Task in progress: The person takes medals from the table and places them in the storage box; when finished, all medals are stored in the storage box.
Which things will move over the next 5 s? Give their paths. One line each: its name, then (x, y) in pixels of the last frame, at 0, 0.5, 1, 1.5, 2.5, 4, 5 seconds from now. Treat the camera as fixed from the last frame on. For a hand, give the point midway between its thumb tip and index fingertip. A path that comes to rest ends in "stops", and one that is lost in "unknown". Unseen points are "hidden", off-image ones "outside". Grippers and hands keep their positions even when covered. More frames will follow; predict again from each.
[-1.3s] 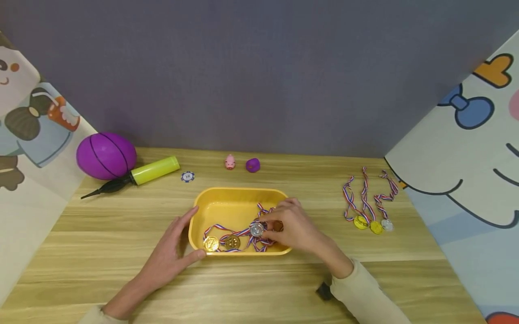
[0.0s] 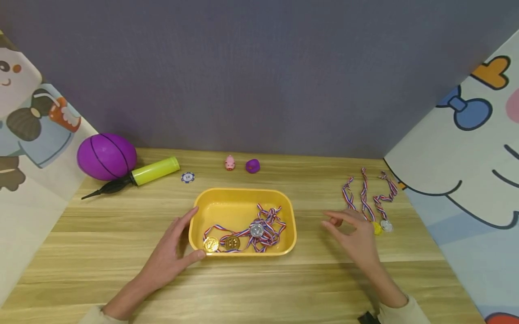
gold medal with striped ribbon: hidden hidden (360, 222) (357, 222) (336, 229) (342, 198) (332, 180)
right hand: (327, 222) (351, 227) (364, 228) (359, 231) (340, 232) (345, 203) (336, 183)

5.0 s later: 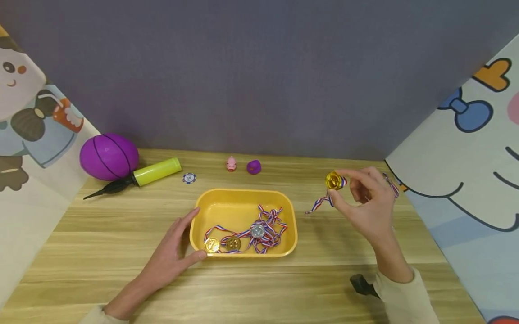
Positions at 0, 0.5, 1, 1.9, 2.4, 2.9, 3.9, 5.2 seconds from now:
gold medal with striped ribbon: (333, 181) (323, 171) (297, 176) (268, 209) (272, 224) (273, 229) stops
right hand: (337, 184) (328, 173) (300, 176) (269, 212) (273, 227) (273, 233) (295, 222) (352, 226)

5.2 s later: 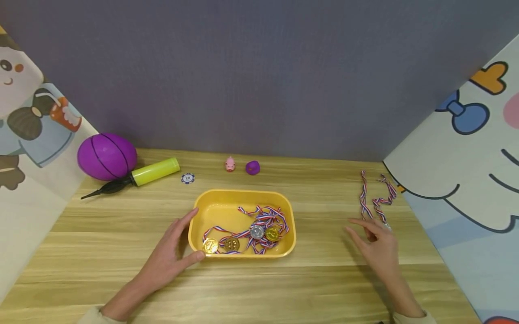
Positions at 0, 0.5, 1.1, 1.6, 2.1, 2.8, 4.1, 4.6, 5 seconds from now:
gold medal with striped ribbon: hidden (376, 230) (375, 231) (372, 232) (366, 232) (364, 229) (346, 206) (346, 196) (346, 189)
right hand: (351, 227) (373, 224) (377, 231) (375, 234) (369, 235) (368, 232) (350, 207) (351, 197) (353, 188)

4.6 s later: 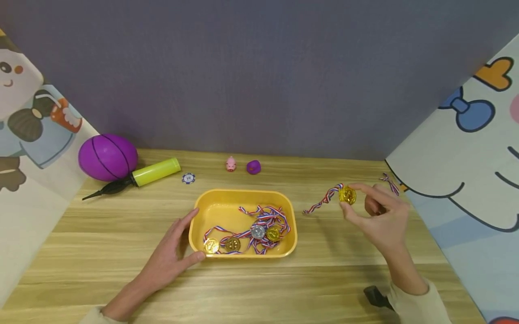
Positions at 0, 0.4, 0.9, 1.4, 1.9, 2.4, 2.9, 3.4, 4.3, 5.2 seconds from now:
gold medal with striped ribbon: (347, 195) (347, 189) (347, 175) (296, 176) (255, 194) (263, 209) (271, 215) (273, 218) (274, 226) (274, 226)
right hand: (352, 197) (354, 187) (351, 172) (298, 176) (257, 196) (263, 211) (268, 217) (271, 221) (292, 219) (341, 217)

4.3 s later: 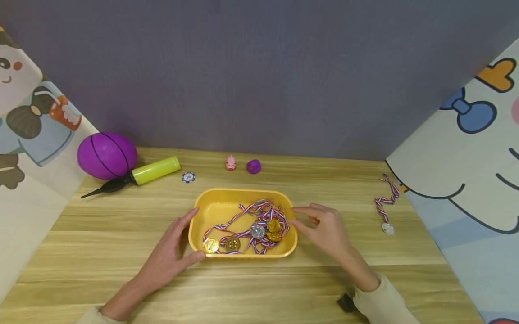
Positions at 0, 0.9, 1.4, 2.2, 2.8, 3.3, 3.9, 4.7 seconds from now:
silver medal with striped ribbon: (388, 229) (388, 229) hidden hidden (388, 228) (387, 228) (385, 228) (389, 218)
right hand: (292, 219) (341, 217) (364, 217) (391, 224) (397, 229) (393, 231) (391, 232) (394, 221)

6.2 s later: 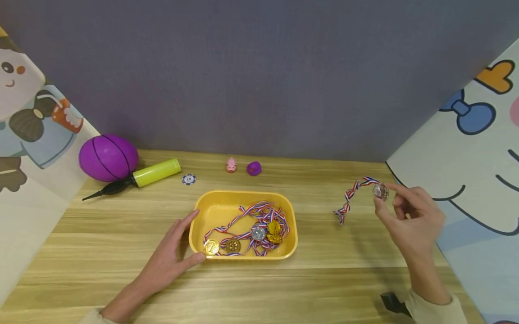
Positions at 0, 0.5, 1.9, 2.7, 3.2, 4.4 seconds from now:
silver medal with striped ribbon: (380, 192) (372, 183) (330, 177) (260, 208) (247, 223) (241, 231)
right hand: (389, 193) (380, 184) (335, 177) (261, 211) (246, 226) (264, 223)

